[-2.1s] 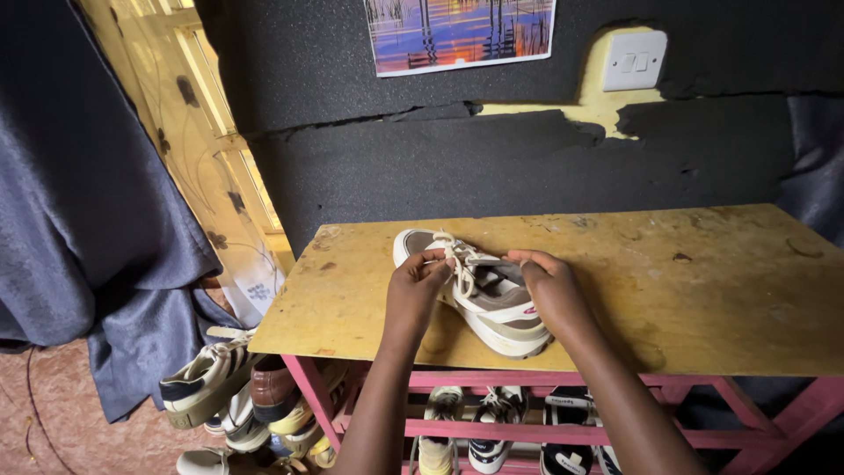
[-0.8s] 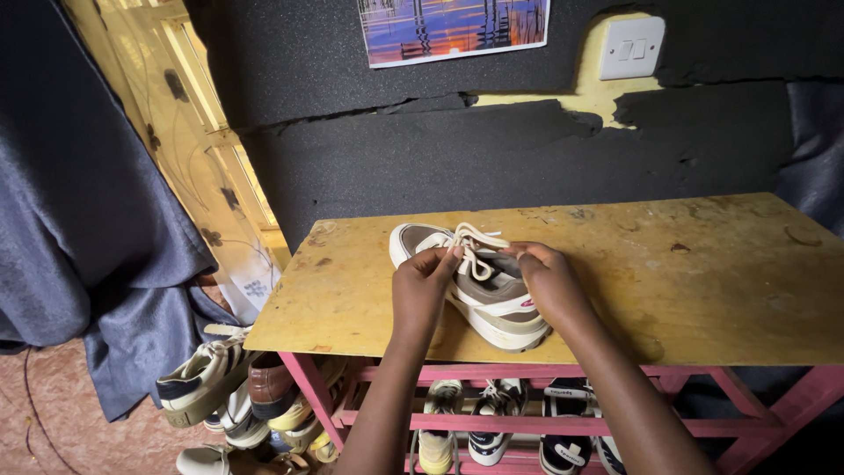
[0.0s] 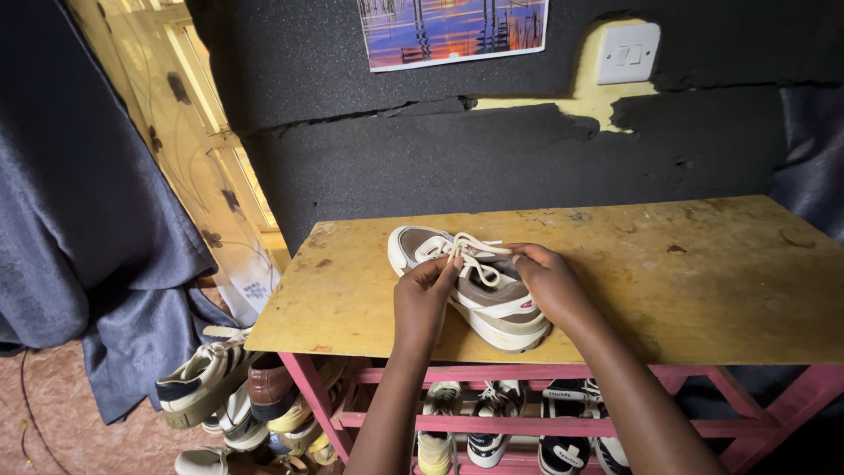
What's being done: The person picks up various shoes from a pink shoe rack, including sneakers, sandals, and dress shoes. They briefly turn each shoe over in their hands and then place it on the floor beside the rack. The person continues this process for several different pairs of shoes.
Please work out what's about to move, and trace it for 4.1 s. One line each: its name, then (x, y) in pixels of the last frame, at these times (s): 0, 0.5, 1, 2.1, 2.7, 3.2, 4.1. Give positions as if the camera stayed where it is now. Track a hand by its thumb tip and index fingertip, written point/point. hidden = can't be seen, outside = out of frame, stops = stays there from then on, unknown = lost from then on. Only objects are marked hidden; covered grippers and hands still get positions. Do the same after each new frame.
cream and brown lace-up sneaker: (473, 285) (475, 285) (478, 280) (440, 259) (406, 279) (409, 273) (458, 251)
left hand: (458, 262)/(462, 264) (460, 270)/(446, 257) (486, 270)/(443, 252) (442, 287)/(426, 260) (384, 301)/(395, 268) (389, 295)/(396, 259) (451, 265)/(441, 237)
right hand: (515, 257)/(504, 252) (512, 272)/(509, 272) (519, 268)/(526, 266) (493, 274)/(478, 269) (446, 293)/(449, 281) (450, 286)/(455, 279) (500, 260)/(495, 256)

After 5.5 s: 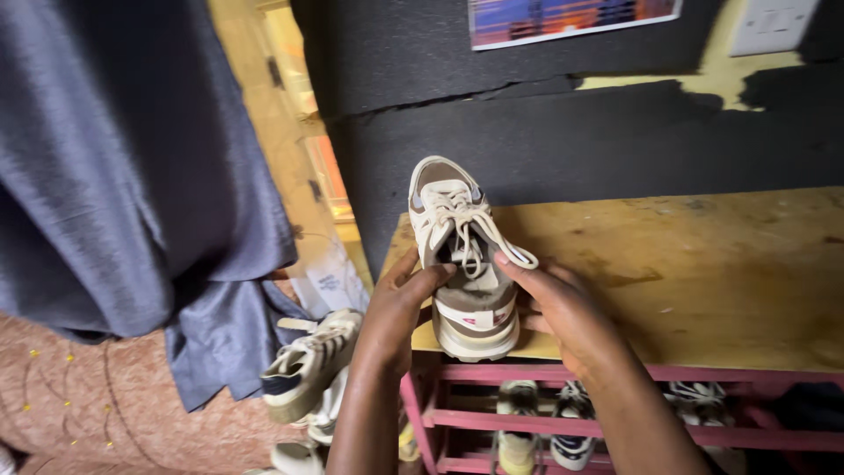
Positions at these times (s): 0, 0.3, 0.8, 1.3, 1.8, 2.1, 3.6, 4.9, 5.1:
cream and brown lace-up sneaker: (462, 259) (392, 267) (310, 291) (314, 318) (334, 329) (341, 336) stops
left hand: (445, 270)/(445, 244) (365, 269)/(379, 250) (285, 293)/(300, 274) (299, 316)/(317, 303) (326, 313)/(343, 315) (330, 312)/(348, 320) (319, 317)/(332, 321) (315, 278)/(330, 270) (347, 268)/(362, 261)
right hand: (508, 260)/(496, 263) (460, 259)/(454, 265) (369, 281)/(368, 283) (330, 304)/(347, 303) (310, 335)/(344, 301) (329, 342)/(349, 314) (323, 335)/(353, 301) (379, 285)/(380, 269) (405, 281)/(405, 265)

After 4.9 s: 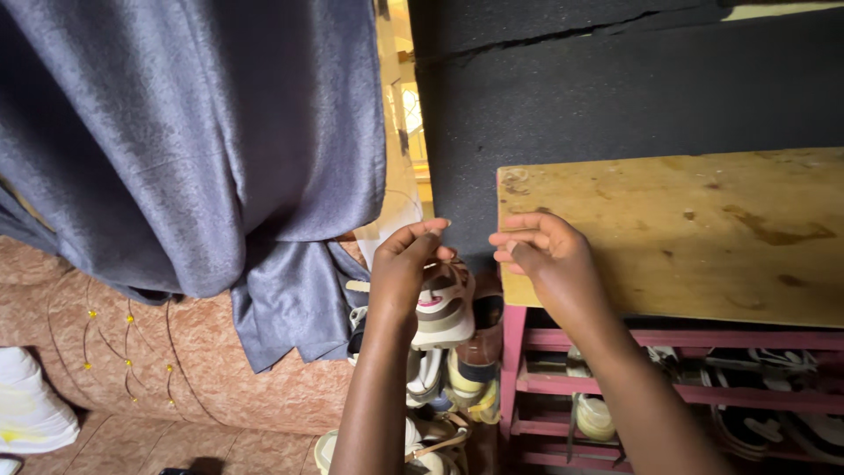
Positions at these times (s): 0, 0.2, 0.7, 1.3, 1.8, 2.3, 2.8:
left hand: (433, 233)/(445, 225) (479, 221)/(490, 213) (580, 222)/(593, 214) (669, 233)/(675, 223) (654, 251)/(655, 239) (631, 270)/(637, 261) (582, 310)/(592, 298)
right hand: (512, 242)/(506, 224) (549, 237)/(540, 219) (660, 231)/(639, 210) (726, 245)/(693, 233) (746, 257)/(713, 246) (746, 259)/(712, 243) (718, 308)/(684, 287)

